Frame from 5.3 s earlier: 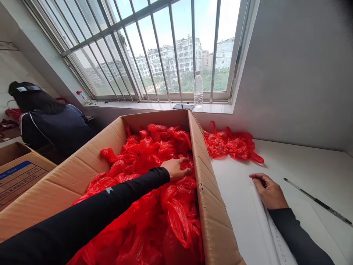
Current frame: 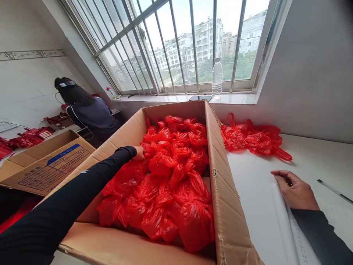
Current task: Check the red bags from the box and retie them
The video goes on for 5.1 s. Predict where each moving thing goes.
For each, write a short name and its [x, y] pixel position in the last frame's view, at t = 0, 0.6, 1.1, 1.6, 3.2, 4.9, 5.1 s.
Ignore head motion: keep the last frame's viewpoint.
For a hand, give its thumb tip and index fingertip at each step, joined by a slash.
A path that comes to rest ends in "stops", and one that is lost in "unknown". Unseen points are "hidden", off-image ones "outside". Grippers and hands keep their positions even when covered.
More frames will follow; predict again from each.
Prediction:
knotted red plastic bag: [162, 162] [158, 169] [160, 159] [156, 164] stops

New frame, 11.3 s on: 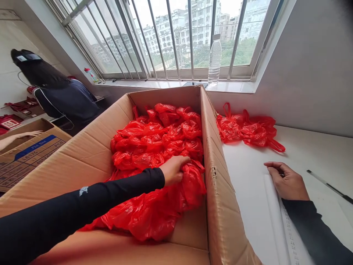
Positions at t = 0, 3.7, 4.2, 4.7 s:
large open cardboard box: [146, 177] hidden hidden [137, 127]
right hand: [270, 169]/[266, 166] [272, 162]/[264, 160] stops

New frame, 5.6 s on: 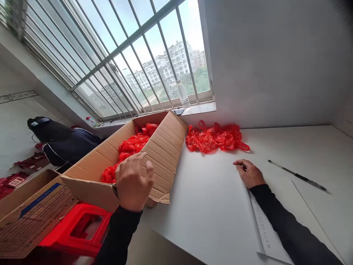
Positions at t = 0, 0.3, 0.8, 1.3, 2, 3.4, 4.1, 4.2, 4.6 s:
untied red plastic bag: [195, 140] [195, 140] [192, 138] [191, 147] [204, 159] [213, 154] [214, 151] [214, 149] [220, 157]
left hand: [148, 164]/[147, 155] [167, 177]/[169, 169] [195, 143]/[192, 138] [191, 154]/[188, 151] [201, 161]/[200, 162] [195, 153]/[199, 152] [199, 154]/[200, 156] [196, 154]/[197, 156] [211, 157]/[204, 154]
right hand: [237, 166]/[234, 165] [235, 165]/[231, 164] [234, 162]/[230, 162] [235, 163]/[231, 163] [241, 160]/[236, 158] [238, 149]/[241, 146] [220, 155]/[215, 147] [217, 158]/[214, 147] [212, 171]/[212, 170]

